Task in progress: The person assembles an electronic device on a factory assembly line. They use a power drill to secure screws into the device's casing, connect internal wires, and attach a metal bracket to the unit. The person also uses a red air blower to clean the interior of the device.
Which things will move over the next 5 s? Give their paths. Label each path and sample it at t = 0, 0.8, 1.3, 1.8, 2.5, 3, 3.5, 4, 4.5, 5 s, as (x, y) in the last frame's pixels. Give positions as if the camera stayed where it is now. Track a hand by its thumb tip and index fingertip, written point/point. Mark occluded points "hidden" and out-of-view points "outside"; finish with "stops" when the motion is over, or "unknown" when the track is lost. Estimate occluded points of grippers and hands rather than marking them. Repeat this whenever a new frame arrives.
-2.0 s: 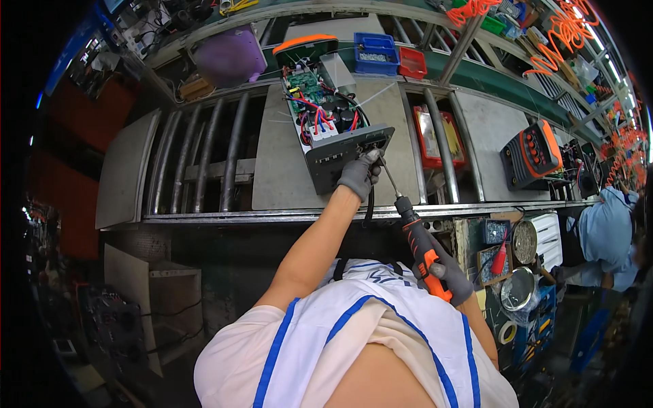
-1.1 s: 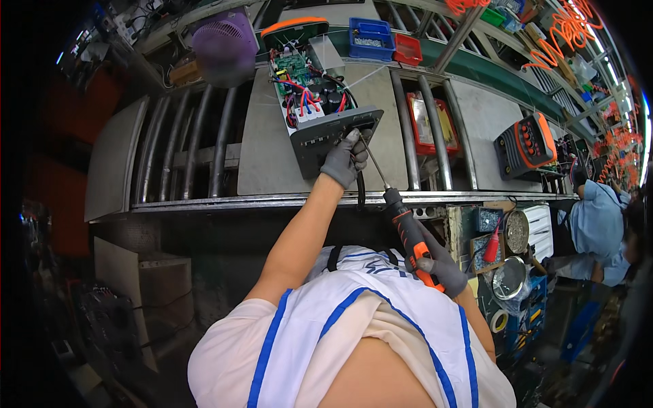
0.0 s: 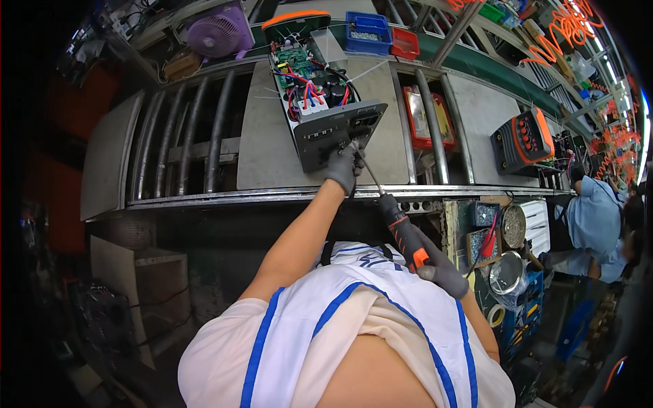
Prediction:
black and orange power screwdriver: (405, 237) (405, 227) (400, 224) (400, 224) (418, 240) (416, 240) (418, 236) (418, 227) (415, 217) (409, 213)
left hand: (354, 140)/(360, 145) (365, 132)/(372, 133) (363, 134)/(370, 134) (347, 145)/(358, 140) (348, 142)/(353, 140) (358, 141)/(362, 141) (368, 140)/(372, 140) (372, 134)/(375, 134) (370, 128)/(373, 129) (371, 134)/(373, 137)
right hand: (418, 273)/(413, 225) (415, 260)/(409, 215) (403, 260)/(406, 215) (415, 259)/(403, 218) (432, 279)/(419, 231) (429, 283)/(418, 231) (427, 276)/(420, 230) (425, 262)/(419, 226) (421, 254)/(415, 218) (412, 244)/(410, 223)

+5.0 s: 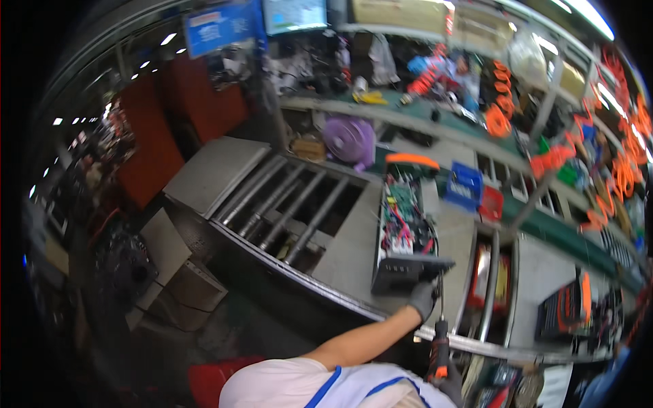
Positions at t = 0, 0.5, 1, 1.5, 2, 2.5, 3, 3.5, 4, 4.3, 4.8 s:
black and orange power screwdriver: (440, 353) (443, 356) (435, 356) (425, 360) (415, 361) (416, 363) (427, 353) (425, 359) (424, 374) (426, 373) (431, 367)
left hand: (439, 280)/(440, 284) (453, 319)/(449, 335) (447, 322)/(444, 334) (439, 324)/(436, 333) (427, 313)/(424, 330) (425, 316)/(427, 331) (397, 303)/(405, 302) (400, 283)/(403, 291) (406, 279)/(410, 286) (411, 281)/(412, 289) (406, 270)/(407, 272)
right hand: (430, 377)/(437, 361) (431, 375)/(437, 359) (427, 374)/(432, 362) (416, 386)/(427, 371) (405, 384)/(416, 372) (405, 381)/(410, 370) (415, 381)/(431, 356) (411, 388)/(435, 360) (418, 405)/(432, 375) (417, 406)/(438, 374) (424, 401)/(438, 367)

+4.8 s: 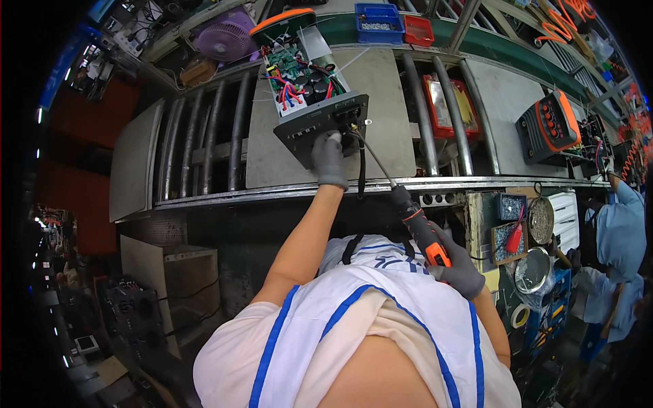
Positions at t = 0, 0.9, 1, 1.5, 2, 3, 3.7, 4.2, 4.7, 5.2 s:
black and orange power screwdriver: (421, 230) (411, 211) (409, 210) (398, 211) (388, 211) (401, 233) (404, 233) (415, 220) (396, 218) (386, 210)
left hand: (341, 130)/(343, 131) (355, 127)/(356, 126) (355, 127)/(357, 127) (356, 126)/(359, 126) (354, 128)/(358, 126) (332, 141)/(339, 139) (338, 142)/(341, 138) (345, 131)/(335, 122) (335, 127)/(336, 128) (341, 130)/(343, 132)
right hand: (432, 274)/(430, 225) (426, 255)/(422, 211) (422, 254)/(420, 210) (405, 257)/(413, 212) (400, 254)/(401, 215) (413, 279)/(415, 234) (414, 278)/(418, 230) (431, 270)/(423, 224) (418, 265)/(411, 218) (404, 257)/(404, 212)

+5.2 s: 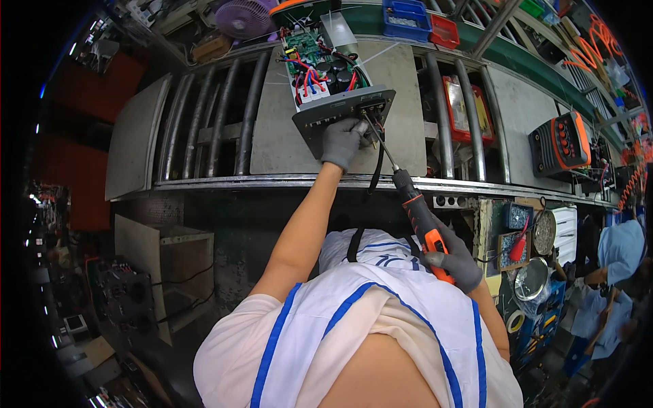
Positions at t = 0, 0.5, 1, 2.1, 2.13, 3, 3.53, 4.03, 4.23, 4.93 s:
open gray and orange electronic device: (328, 75) (328, 75) (328, 75) (328, 75) (328, 75) (361, 74) (375, 92) (405, 97) (413, 94) (444, 100)
black and orange power screwdriver: (419, 214) (414, 217) (412, 220) (544, 326) (544, 324) (546, 316) (546, 316) (546, 316) (546, 316) hidden
left hand: (366, 123)/(367, 125) (376, 120)/(376, 127) (373, 119)/(373, 126) (399, 129)/(399, 130) (402, 135)/(402, 136) (373, 75)/(371, 87) (325, 77)/(333, 105) (327, 33)/(327, 55) (347, 34)/(348, 51) (390, 55)/(391, 48)
right hand: (429, 261)/(427, 215) (414, 265)/(425, 219) (407, 264)/(415, 220) (541, 318)/(549, 318) (541, 318)/(547, 319) (473, 106)/(459, 99) (430, 171)/(428, 148) (484, 78)/(501, 62) (491, 70)/(503, 52) (507, 105)/(520, 89)

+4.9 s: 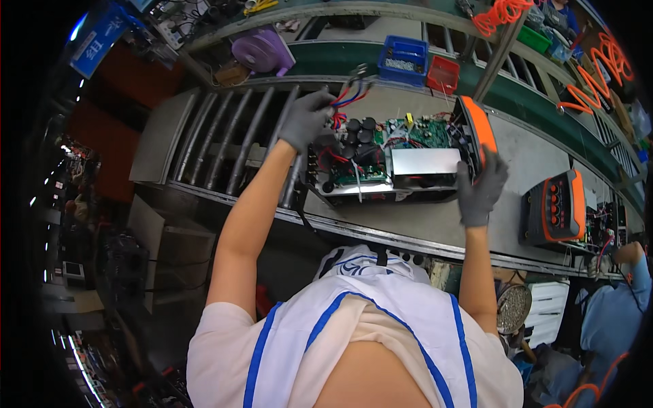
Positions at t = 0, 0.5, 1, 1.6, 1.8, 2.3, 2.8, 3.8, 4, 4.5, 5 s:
left hand: (332, 111)/(337, 102) (310, 137)/(326, 128) (326, 127)/(316, 133) (304, 147)/(311, 153) (304, 146)/(312, 151) (315, 150)/(325, 147) (314, 154)/(323, 149) (314, 155)/(314, 146) (314, 155)/(314, 146) (302, 146)/(308, 142) (319, 158)/(313, 134)
right hand: (457, 165)/(481, 145) (337, 148)/(327, 165) (330, 165)/(328, 179) (324, 155)/(336, 159) (320, 157)/(332, 159) (317, 168)/(313, 163) (325, 151)/(322, 171) (327, 155)/(337, 154) (322, 152)/(333, 151) (322, 157)/(322, 154) (335, 127)/(326, 144)

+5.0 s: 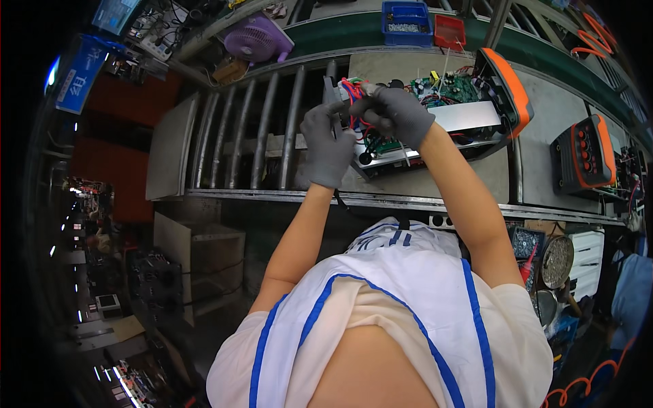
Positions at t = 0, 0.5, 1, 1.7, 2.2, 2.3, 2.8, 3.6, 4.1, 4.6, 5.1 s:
red squeeze bottle with nozzle: (527, 270) (527, 270) (527, 270) (527, 270) (527, 270) (527, 270) (517, 266) (555, 252) (558, 257) stops
left hand: (350, 130)/(339, 106) (347, 135)/(329, 113) (345, 135)/(330, 113) (359, 148)/(335, 118) (354, 148)/(327, 125) (351, 160)/(322, 141) (491, 280)/(493, 279) (495, 283)/(495, 283) (503, 280)/(504, 280) (478, 258)/(481, 259) (405, 216)/(414, 214)
right hand: (364, 93)/(358, 114) (360, 123)/(364, 117) (352, 120)/(355, 115) (353, 124)/(348, 115) (463, 214)/(464, 197) (500, 253)/(502, 243) (511, 277)/(525, 269) (551, 260)/(563, 250) (518, 249)/(520, 246) (529, 246)/(530, 244) (541, 242)/(542, 237)

